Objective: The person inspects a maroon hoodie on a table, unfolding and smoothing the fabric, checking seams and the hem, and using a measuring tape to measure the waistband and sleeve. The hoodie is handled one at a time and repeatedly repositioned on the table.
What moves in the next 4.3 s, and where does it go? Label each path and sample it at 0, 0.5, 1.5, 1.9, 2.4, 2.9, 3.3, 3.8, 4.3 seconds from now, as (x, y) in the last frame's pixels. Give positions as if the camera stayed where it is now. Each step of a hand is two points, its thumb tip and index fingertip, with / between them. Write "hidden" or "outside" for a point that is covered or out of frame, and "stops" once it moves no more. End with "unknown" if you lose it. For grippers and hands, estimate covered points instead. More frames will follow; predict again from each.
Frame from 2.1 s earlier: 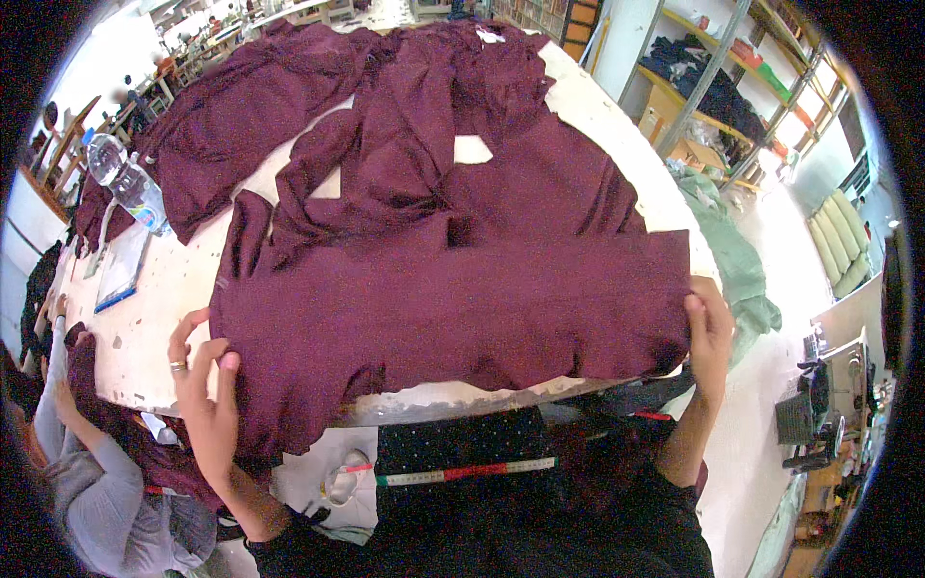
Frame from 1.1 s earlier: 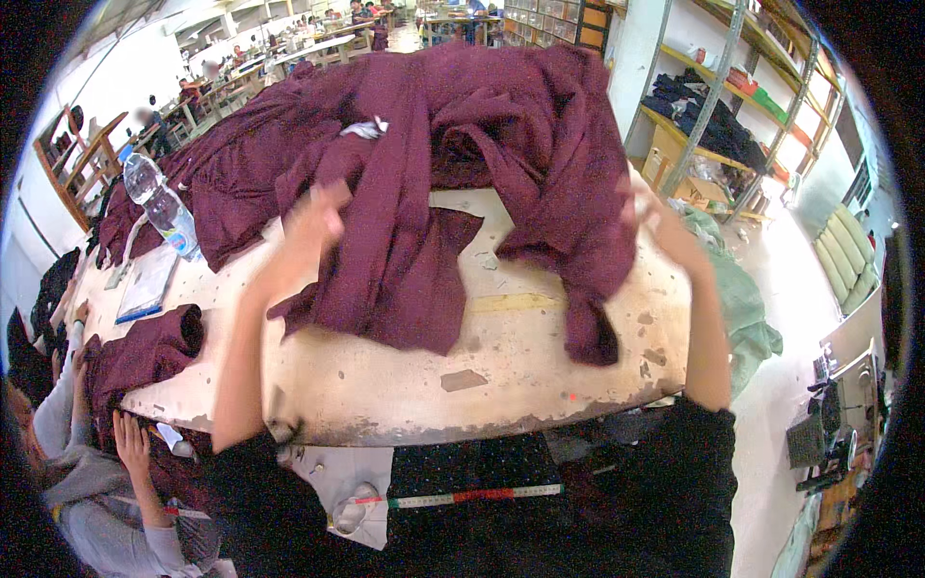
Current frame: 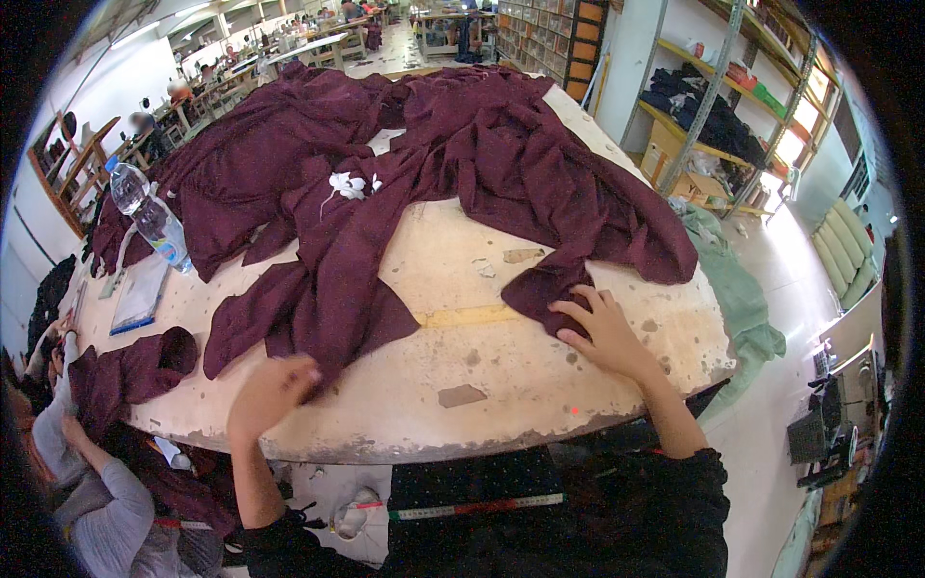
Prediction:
maroon hoodie: (448, 195) (434, 158) (480, 258) (494, 270) (487, 333) (444, 137) (463, 301) (474, 310) (478, 259)
left hand: (307, 368)/(304, 364) (299, 189)/(286, 163) (256, 114)/(252, 92) (295, 278)/(272, 280) (133, 350)/(126, 332) (91, 197)/(87, 206) (226, 313)/(226, 316) (365, 317)/(357, 287) (380, 245)/(375, 225)
right hand: (569, 329)/(564, 307) (597, 133)/(603, 124) (653, 343)/(653, 323) (634, 376)/(636, 360) (754, 313)/(746, 285) (776, 186)/(774, 163) (736, 284)/(727, 257) (601, 277)/(598, 254) (589, 249)/(591, 228)

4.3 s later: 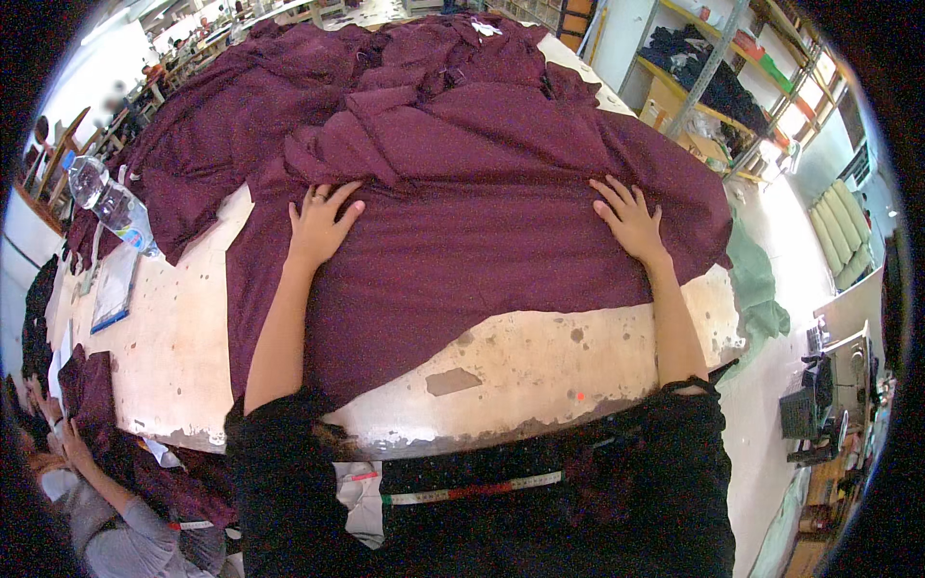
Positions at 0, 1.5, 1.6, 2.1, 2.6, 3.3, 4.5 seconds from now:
maroon hoodie: (470, 217) (454, 231) (454, 233) (477, 250) (469, 272) (477, 258) (477, 266)
left hand: (359, 205)/(352, 183) (272, 462)/(270, 451) (270, 463)/(268, 454) (416, 466)/(423, 468) (379, 499)/(390, 511) (381, 444)/(366, 430) (388, 440)/(381, 421)
right hand: (594, 207)/(596, 184) (512, 295)/(497, 258) (529, 278)/(518, 242) (439, 464)/(411, 434) (491, 401)/(477, 397) (441, 441)/(426, 425) (416, 446)/(399, 437)

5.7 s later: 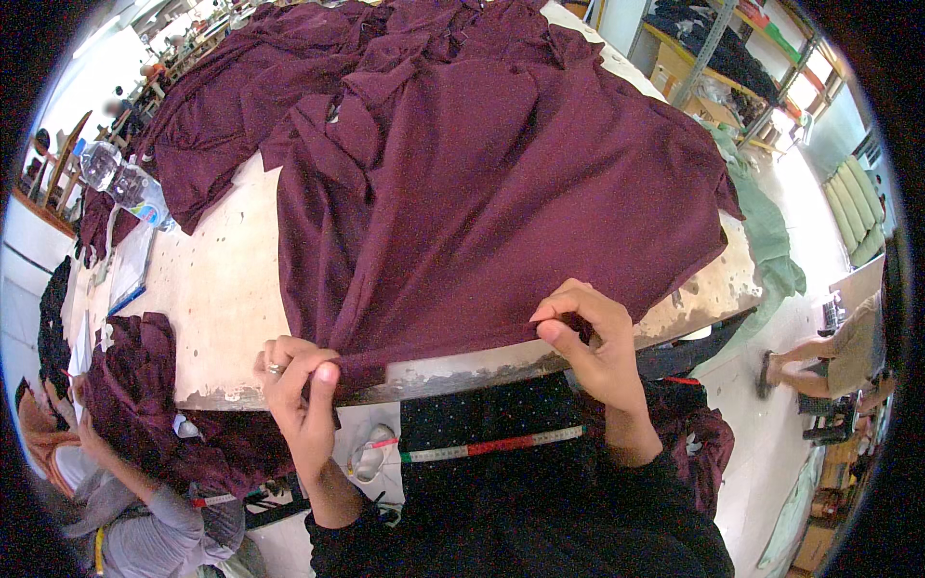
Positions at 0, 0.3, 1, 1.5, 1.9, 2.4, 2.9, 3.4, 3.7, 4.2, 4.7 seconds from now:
left hand: (336, 363)/(337, 364) (392, 357)/(379, 341) (329, 382)/(318, 373) (424, 374)/(412, 349) (336, 396)/(335, 405) (334, 361)/(328, 364) (378, 390)/(369, 389) (321, 376)/(313, 369) (317, 341)/(310, 342) (418, 369)/(414, 339) (400, 377)/(401, 364)
right hand: (535, 333)/(539, 323) (477, 355)/(474, 343) (572, 337)/(572, 324) (464, 381)/(449, 367) (520, 368)/(501, 347) (579, 321)/(576, 312) (494, 372)/(460, 348) (600, 299)/(599, 282) (576, 302)/(579, 294) (480, 369)/(462, 349) (569, 355)/(572, 339)

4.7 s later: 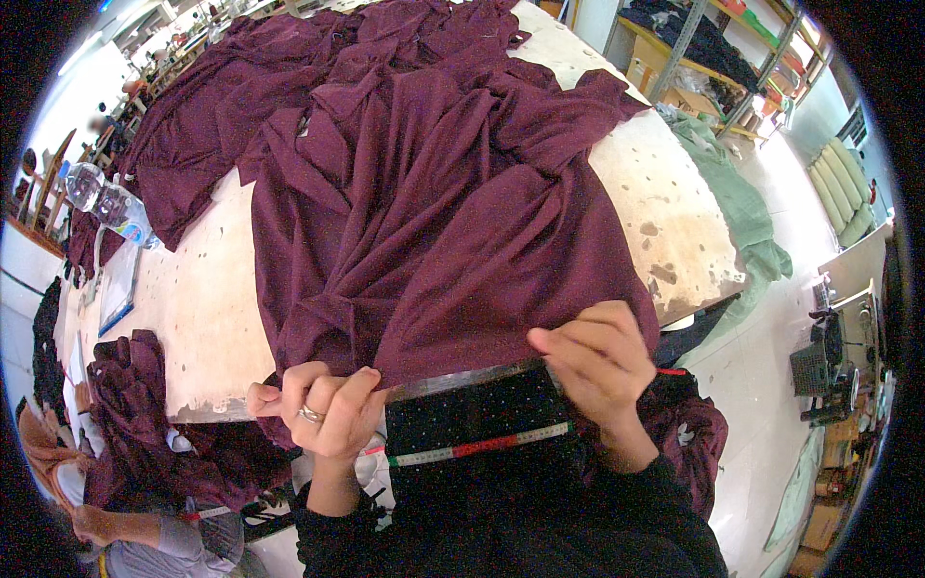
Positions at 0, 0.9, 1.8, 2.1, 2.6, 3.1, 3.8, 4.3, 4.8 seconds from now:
maroon hoodie: (441, 224) (441, 226) (433, 237) (483, 252) (451, 275) (454, 262) (437, 245) (433, 265) (443, 236)
left hand: (374, 380)/(372, 367) (406, 375)/(397, 369) (365, 362)/(365, 370) (222, 319)/(240, 307) (209, 347)/(204, 338) (254, 206)/(235, 198) (190, 279)/(187, 268) (224, 296)/(223, 279) (258, 193)/(246, 177)
right hand: (541, 351)/(541, 335) (541, 358)/(521, 338) (718, 301)/(707, 307) (816, 319)/(823, 318) (694, 237)/(692, 230) (604, 158)/(602, 142) (617, 176)/(615, 149) (612, 192)/(609, 163) (577, 144)/(571, 97)

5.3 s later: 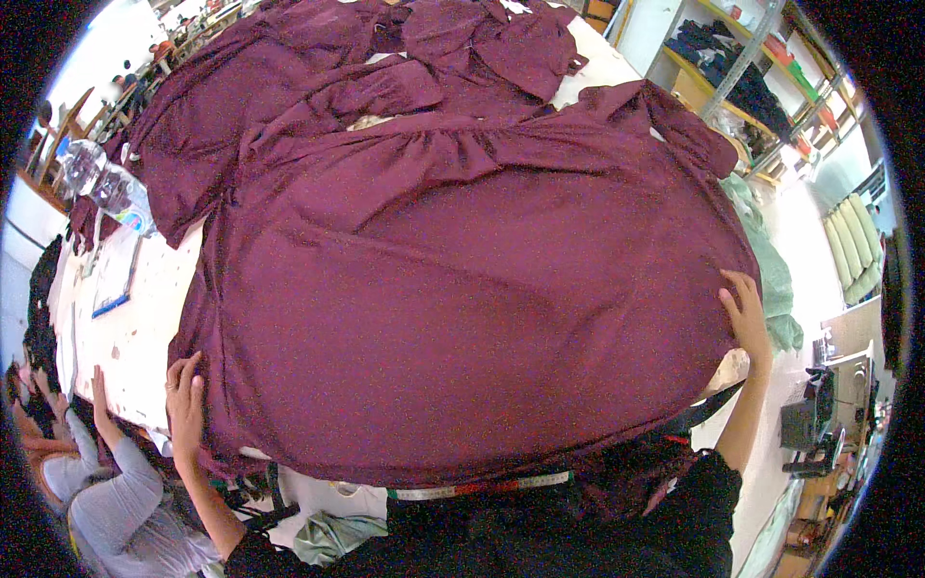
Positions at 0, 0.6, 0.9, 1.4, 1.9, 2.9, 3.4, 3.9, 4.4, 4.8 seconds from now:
maroon hoodie: (462, 282) (476, 309) (473, 299) (469, 271) (472, 277) (476, 306) (487, 329) (483, 343) (486, 358) (472, 349)
left hand: (195, 377)/(194, 360) (193, 356)/(189, 339) (221, 288)/(214, 266) (229, 257)/(216, 232) (240, 337)/(215, 306) (224, 352)/(214, 326) (218, 364)/(210, 337) (216, 370)/(210, 342) (218, 324)/(217, 306) (213, 308)/(209, 285)
right hand: (723, 293)/(724, 276) (743, 284)/(743, 285) (697, 245)/(697, 226) (719, 219)/(716, 204) (653, 319)/(658, 273) (720, 313)/(718, 297) (724, 320)/(717, 311) (714, 325)/(712, 311) (694, 281)/(702, 261) (698, 269)/(695, 247)

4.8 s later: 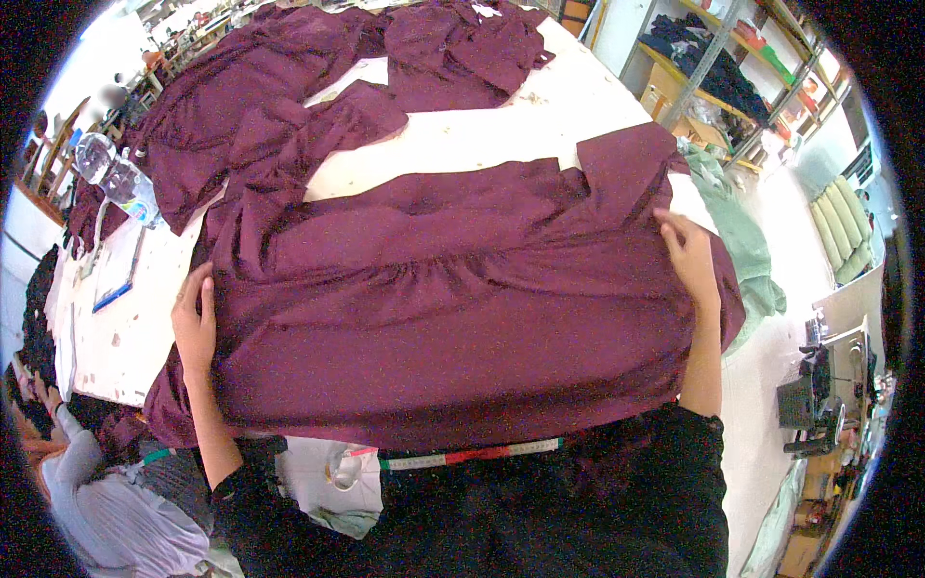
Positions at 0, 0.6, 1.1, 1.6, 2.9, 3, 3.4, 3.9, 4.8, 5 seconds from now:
maroon hoodie: (448, 303) (443, 277) (452, 285) (446, 281) (465, 315) (467, 312) (457, 315) (446, 320) (448, 286) (450, 288)
left hand: (212, 284)/(209, 265) (232, 213)/(224, 223) (338, 227)/(331, 190) (268, 236)/(268, 214) (310, 309)/(306, 284) (298, 308)/(293, 281) (289, 314)/(284, 304) (88, 297)/(84, 284) (289, 195)/(285, 195) (294, 187)/(290, 189)
right hand: (663, 228)/(658, 209) (640, 164)/(642, 160) (502, 230)/(494, 191) (618, 192)/(618, 173) (588, 273)/(588, 245) (595, 282)/(599, 254) (593, 278)/(594, 265) (766, 232)/(767, 222) (567, 170)/(569, 164) (585, 145)/(592, 132)

